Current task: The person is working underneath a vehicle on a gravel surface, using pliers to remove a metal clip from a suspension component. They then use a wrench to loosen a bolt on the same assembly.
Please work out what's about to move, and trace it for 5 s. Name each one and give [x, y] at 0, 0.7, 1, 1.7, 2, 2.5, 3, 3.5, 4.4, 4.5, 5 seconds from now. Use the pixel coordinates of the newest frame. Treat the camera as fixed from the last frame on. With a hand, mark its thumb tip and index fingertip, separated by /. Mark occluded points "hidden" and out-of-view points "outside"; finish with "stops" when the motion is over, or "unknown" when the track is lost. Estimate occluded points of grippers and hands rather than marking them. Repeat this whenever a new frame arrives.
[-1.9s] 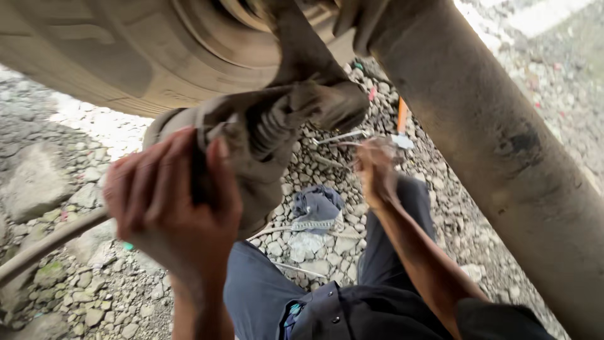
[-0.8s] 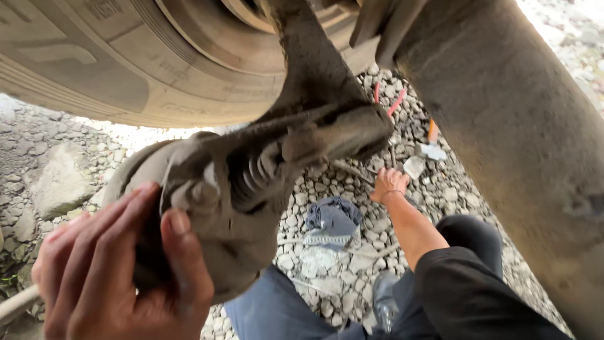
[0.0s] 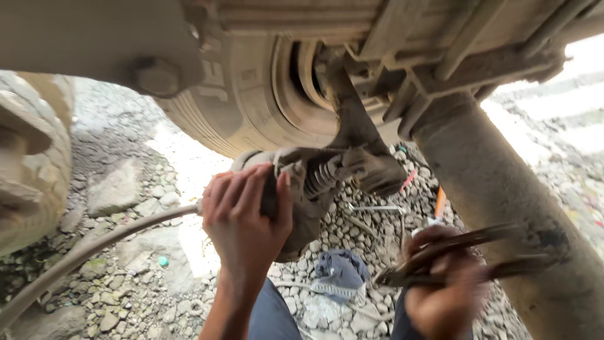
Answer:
dark metal pliers: [444, 263] [450, 94] [463, 109] [445, 117] [463, 121] [420, 107] [401, 101] [396, 99] [400, 89] [401, 85] [416, 67]
left hand: [282, 174]/[270, 167] [350, 150]/[335, 120] [357, 141]/[354, 121] [330, 143]/[328, 138] [354, 126]/[358, 109] [393, 70]/[396, 39] [365, 86]/[362, 63] [359, 89]/[356, 66] [380, 69]/[390, 26] [384, 64]/[398, 21] [394, 51]/[420, 16]
right hand: [475, 261]/[445, 251] [455, 97]/[475, 41] [486, 82]/[517, 44] [525, 103]/[511, 73] [508, 102]/[526, 61] [467, 62]/[490, 56] [434, 72]/[458, 50] [421, 64]/[434, 39] [434, 21]/outside [434, 19]/outside [405, 32]/outside

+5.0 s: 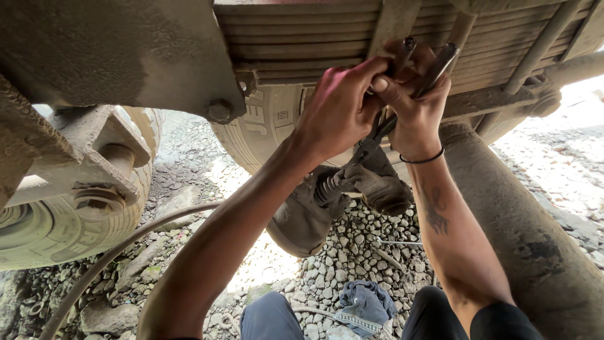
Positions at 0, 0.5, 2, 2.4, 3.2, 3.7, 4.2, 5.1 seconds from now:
dark metal pliers: [394, 102] [402, 108] [450, 102] [424, 107] [447, 95] [422, 113] [445, 188] [409, 200]
left hand: [380, 93]/[393, 69] [342, 126]/[340, 104] [348, 174]/[348, 166] [346, 175]/[347, 167] [346, 174]/[345, 168] [345, 175]/[346, 170] [356, 176]/[355, 131] [379, 163]/[397, 155]
right hand: [379, 80]/[393, 49] [398, 69]/[402, 62] [498, 47]/[460, 58] [488, 41]/[454, 52] [509, 43]/[475, 50] [467, 61]/[438, 65] [492, 199]/[475, 170] [400, 204]/[415, 168]

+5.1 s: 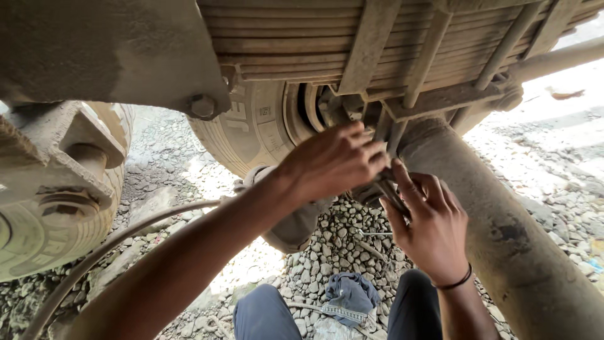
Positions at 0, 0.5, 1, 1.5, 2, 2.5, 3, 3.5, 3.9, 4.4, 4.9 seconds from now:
dark metal pliers: [394, 194] [376, 156] [378, 162] [374, 166] [374, 177] [376, 173] [373, 162] [376, 173] [396, 188] [385, 230] [407, 234]
left hand: [365, 158]/[382, 151] [300, 152]/[298, 164] [299, 153]/[303, 154] [298, 153]/[291, 169] [299, 151]/[297, 164] [297, 153]/[292, 169] [297, 153]/[296, 161] [296, 153]/[286, 171] [317, 151]/[322, 150] [334, 161]/[328, 168] [332, 163]/[329, 170]
right hand: [386, 198]/[400, 162] [383, 170]/[374, 140] [382, 171]/[367, 147] [374, 182]/[362, 152] [368, 189]/[360, 158] [370, 186]/[360, 165] [376, 185]/[371, 160] [373, 181]/[364, 161] [402, 194]/[393, 166] [385, 245]/[389, 210] [412, 242]/[399, 221]

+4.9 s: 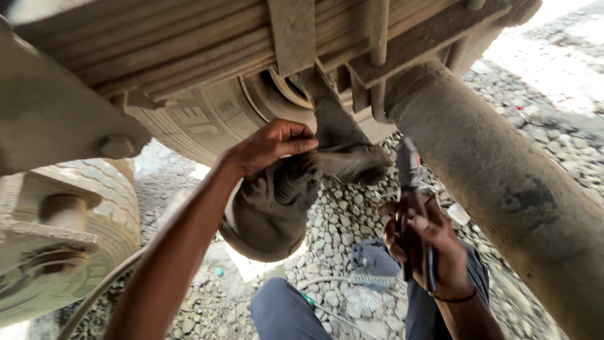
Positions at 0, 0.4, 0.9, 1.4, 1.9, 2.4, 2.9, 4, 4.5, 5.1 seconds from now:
dark metal pliers: [412, 210] [440, 257] outside [422, 228] [458, 222] [490, 208] [416, 176] [374, 58] [369, 64] [359, 73]
left hand: [313, 146]/[314, 153] [326, 146]/[330, 156] [341, 142]/[349, 142] [334, 141]/[341, 147] [318, 159]/[332, 156] [320, 162]/[328, 158] [344, 175]/[343, 153] [350, 126]/[338, 133] [345, 126]/[336, 132] [348, 125]/[332, 139]
right hand: [418, 220]/[403, 195] [431, 293]/[423, 238] outside/[567, 328] [410, 268]/[418, 235] [444, 257]/[455, 241] [475, 260]/[476, 246] [425, 200]/[411, 178] [385, 23]/[393, 27] [383, 19]/[375, 21] [359, 26]/[398, 2]

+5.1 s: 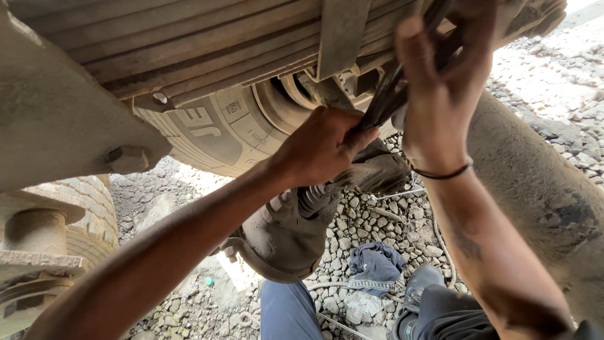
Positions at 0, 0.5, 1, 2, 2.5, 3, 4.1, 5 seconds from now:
dark metal pliers: [396, 80] [404, 79] [432, 46] [359, 88] [281, 129] [315, 98] [488, 109] [562, 186]
left hand: [377, 133]/[357, 147] [375, 139]/[356, 150] [397, 131]/[404, 118] [386, 140]/[388, 106] [347, 165]/[348, 131] [379, 137]/[373, 95] [321, 176]/[314, 129] [317, 220]/[303, 179]
right hand: [408, 30]/[448, 7] [416, 42]/outside [414, 48]/outside [359, 92]/[392, 22] [271, 131]/[286, 61] [293, 109]/[314, 54] [552, 88]/[544, 82] outside

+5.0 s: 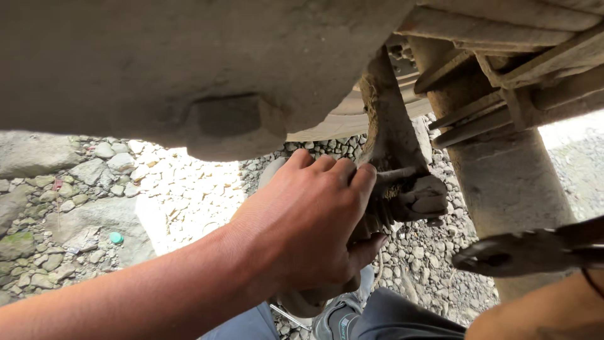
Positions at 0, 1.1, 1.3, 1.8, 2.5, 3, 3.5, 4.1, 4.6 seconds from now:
dark metal pliers: [547, 250] [532, 271] [543, 213] [489, 164] [492, 173] [505, 201] [532, 201] [556, 181] outside
left hand: [375, 250]/[354, 184] [375, 245]/[356, 174] [369, 247]/[349, 179] [366, 236]/[334, 194] [361, 236]/[331, 196] [359, 232]/[329, 199] [358, 232]/[329, 196] [374, 235]/[345, 180] [381, 233]/[342, 186]
right hand: outside/[603, 229] outside/[601, 255] outside/[591, 217] [600, 150]/[554, 157] outside/[557, 166] [598, 191]/[557, 195] outside/[563, 185] outside outside

